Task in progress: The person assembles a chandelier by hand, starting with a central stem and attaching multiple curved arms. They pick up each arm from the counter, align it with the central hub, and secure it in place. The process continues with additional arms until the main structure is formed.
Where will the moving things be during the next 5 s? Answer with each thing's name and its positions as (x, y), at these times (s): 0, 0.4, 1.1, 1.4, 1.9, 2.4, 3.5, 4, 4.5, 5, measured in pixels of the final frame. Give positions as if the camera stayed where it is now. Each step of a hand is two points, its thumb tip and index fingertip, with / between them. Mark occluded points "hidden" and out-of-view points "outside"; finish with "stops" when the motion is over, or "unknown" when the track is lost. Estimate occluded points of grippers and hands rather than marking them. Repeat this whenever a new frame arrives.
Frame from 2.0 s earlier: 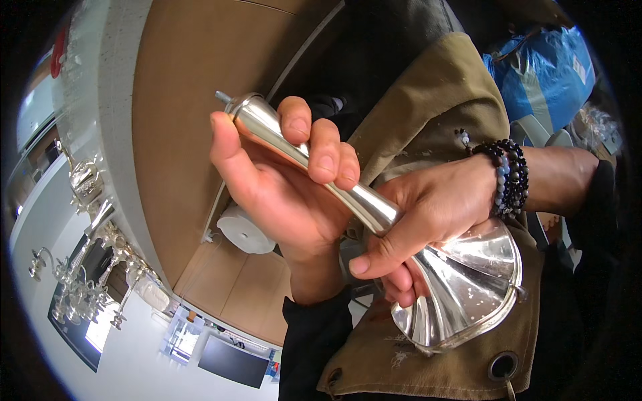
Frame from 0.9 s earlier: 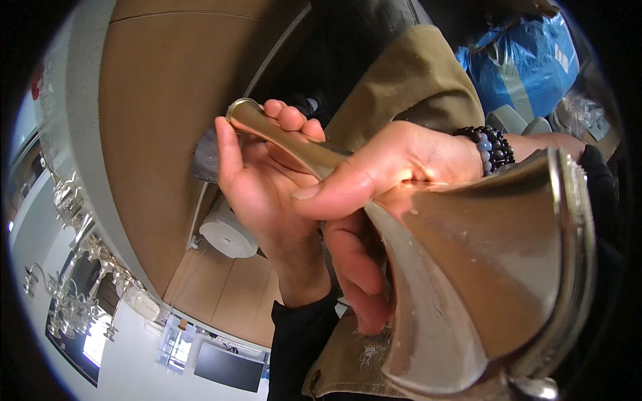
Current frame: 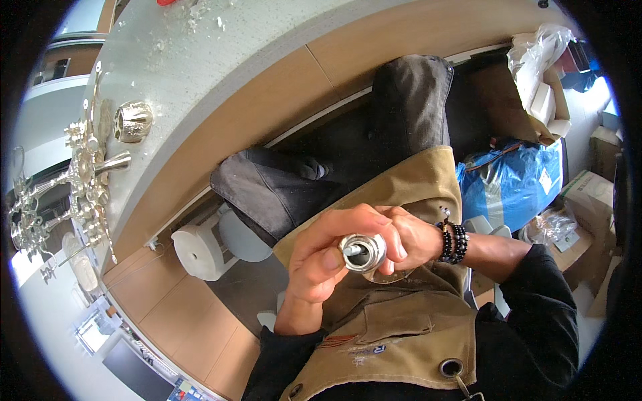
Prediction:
silver stem with flared base: (381, 263) (389, 250) (360, 247) (370, 252) (383, 241) (392, 226) (386, 214) (387, 217) (389, 221) (358, 233)
small silver collar ring: (361, 252) (382, 230) (306, 188) (293, 185) (283, 182) (279, 181) (119, 173) stops
small embossed silver cup: hidden (99, 197) (99, 197) (99, 197) (99, 197) (99, 197) (99, 197) (99, 197) (106, 206) (303, 192)
left hand: (322, 261)/(378, 219) (361, 228)/(404, 207) (311, 221)/(324, 164) (323, 115)/(347, 121) (381, 163)/(378, 158) (291, 166)/(284, 162) (132, 177)/(123, 180) (106, 187)/(94, 195) (116, 194)/(95, 210) (306, 215)/(288, 179)
right hand: (373, 262)/(377, 254) (388, 257)/(381, 237) (374, 236)/(357, 220) (361, 262)/(357, 249) (361, 254)/(362, 248) (368, 244)/(375, 242) (363, 231)/(367, 228) (367, 230)/(371, 228) (363, 234)/(371, 233) (345, 249)/(354, 239)

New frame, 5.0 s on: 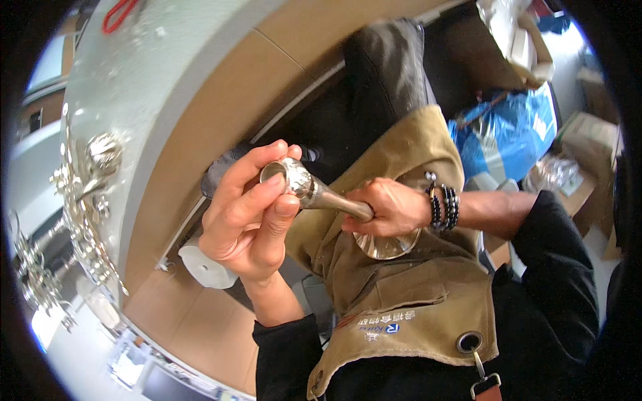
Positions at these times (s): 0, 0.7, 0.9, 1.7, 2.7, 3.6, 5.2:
silver stem with flared base: (359, 211) (352, 213) (352, 210) (373, 199) (359, 219) (341, 223) (350, 233)
small embossed silver cup: (287, 180) (290, 175) (292, 172) (106, 229) hidden hidden hidden
large embossed silver bulb: (104, 151) (104, 151) (104, 151) (104, 151) (232, 179) (266, 199) (228, 207)
left hand: (296, 204)/(268, 170) (269, 199)/(264, 166) (280, 192)/(260, 161) (106, 234)/(103, 233) (200, 210)/(198, 152) (250, 237)/(216, 174) (230, 253)/(194, 163)
right hand: (349, 230)/(357, 217) (347, 227)/(347, 217) (348, 226)/(351, 217) (360, 220)/(368, 217) (351, 234)/(360, 224) (348, 236)/(351, 225) (346, 263)/(360, 255)

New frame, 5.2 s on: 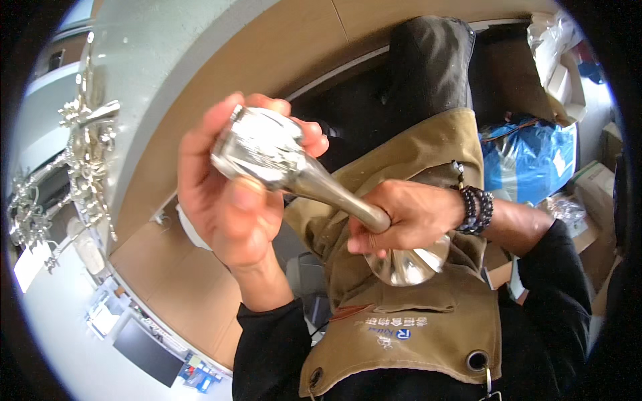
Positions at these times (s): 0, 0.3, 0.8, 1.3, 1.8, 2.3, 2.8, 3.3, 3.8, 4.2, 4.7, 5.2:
silver stem with flared base: (369, 216) (352, 278) outside outside outside outside outside outside outside outside outside outside
large embossed silver bulb: (259, 148) (192, 157) (88, 394) hidden hidden hidden hidden hidden hidden hidden hidden hidden
left hand: (247, 207)/(226, 95) (137, 245)/(169, 104) unknown
right hand: (359, 247)/(373, 242) (338, 312)/(365, 304) outside/(323, 398) (501, 375)/(493, 396) (434, 367)/(399, 392) (431, 337)/(403, 363) (430, 344)/(406, 380) (422, 346)/(402, 374) (422, 336)/(398, 352) (471, 346)/(450, 354) (447, 360)/(412, 357) (454, 376)/(412, 383)

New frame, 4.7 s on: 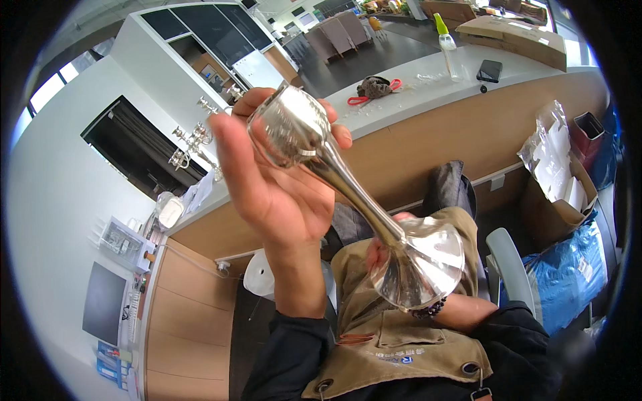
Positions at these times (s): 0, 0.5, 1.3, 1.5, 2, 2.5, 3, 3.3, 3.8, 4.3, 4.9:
silver stem with flared base: (379, 223) (376, 236) (364, 226) (394, 248) (380, 259) (358, 216) (351, 222) (341, 227) (335, 237) (351, 260) (344, 236)
large embossed silver bulb: (289, 126) (258, 147) (280, 132) (308, 196) (278, 248) (279, 140) (286, 145) (281, 151) (267, 158) (262, 155) (249, 163)
left hand: (205, 135)/(262, 84) (146, 194)/(257, 86) (268, 134)/(285, 74) (367, 242)/(331, 167) (263, 319)/(305, 204) (234, 134)/(286, 112) (241, 141)/(292, 116) (237, 148)/(289, 123) (214, 151)/(274, 120) (200, 162)/(255, 129) (189, 162)/(250, 119)
right hand: (413, 230)/(387, 221) (420, 236)/(384, 238) (397, 246)/(368, 247) (399, 223)/(378, 222) (366, 251)/(346, 271) (395, 242)/(363, 257) (380, 251)/(348, 272) (370, 257)/(341, 291) (367, 273)/(345, 320) (366, 277)/(379, 263) (373, 247)/(337, 269)

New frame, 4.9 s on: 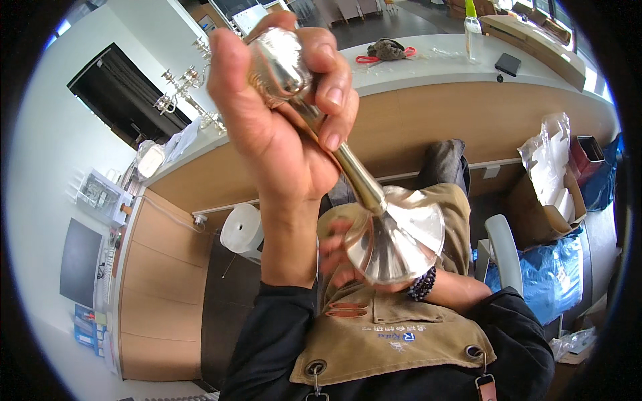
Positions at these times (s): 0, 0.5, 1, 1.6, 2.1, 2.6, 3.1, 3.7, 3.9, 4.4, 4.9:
silver stem with flared base: (365, 188) (368, 178) (380, 219) (390, 254) (384, 221) (380, 200) (330, 176) (306, 157) (310, 164) (331, 195) (330, 198)
large embossed silver bulb: (276, 66) (277, 53) (403, 291) (384, 357) (385, 300) (348, 127) (316, 168) (308, 164) (315, 168) (351, 192) (354, 192)
left hand: (187, 57)/(293, 9) (168, 41)/outside (397, 364)/(468, 274) (362, 390)/(420, 374) (367, 351)/(436, 284) (335, 153)/(363, 137) (298, 167)/(334, 174) (298, 161)/(320, 165) (290, 169)/(329, 171) (364, 199)/(349, 182) (365, 199)/(349, 180)
right hand: (380, 210)/(335, 230) (386, 215)/(344, 251) (376, 226)/(374, 220) (372, 240)/(365, 235) (370, 237)/(363, 225) (386, 189)/(391, 163) (355, 116)/(355, 112) (314, 103)/(311, 97) (318, 103)/(315, 98) (293, 105)/(289, 95) (279, 97)/(277, 85)

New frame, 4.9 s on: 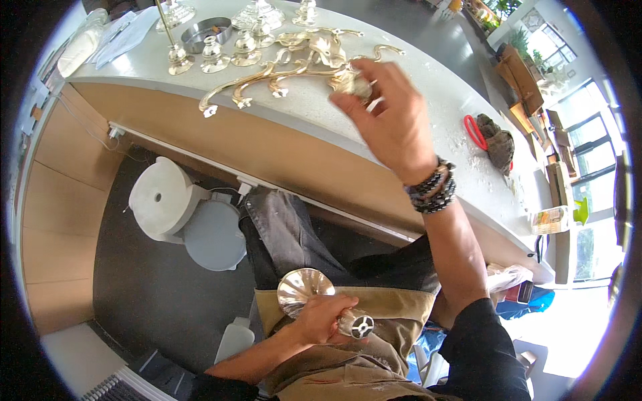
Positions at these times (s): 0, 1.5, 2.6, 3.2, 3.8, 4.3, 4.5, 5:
silver stem with flared base: (319, 305) (309, 294) (313, 291) (331, 282) (336, 282) (340, 284) (327, 277) (315, 286)
small silver collar ring: hidden (371, 201) (350, 304) (347, 312) (318, 311) (334, 300) (340, 297) (352, 293)
small embossed silver cup: (361, 88) hidden hidden hidden (419, 105) (419, 105) hidden hidden
large embossed silver bulb: (356, 324) (355, 300) (334, 310) (331, 309) (320, 308) (336, 299) (332, 298) (343, 297)
short tapered silver tube: (408, 119) (408, 119) (408, 119) (408, 119) (408, 119) (407, 116) (423, 162) (389, 302)
left hand: (365, 341)/(358, 303) (367, 319)/(343, 274) (355, 340)/(332, 283) (342, 328)/(340, 305) (326, 322)/(317, 299) (342, 305)/(340, 286) (351, 301)/(349, 285) (369, 301)/(363, 280)
right hand: (339, 95)/(352, 66) (383, 209)/(368, 187) (352, 331)/(355, 285) (347, 339)/(351, 286) (347, 312)/(355, 270) (398, 114)/(412, 98) (420, 186)/(410, 164) (368, 310)/(372, 281)

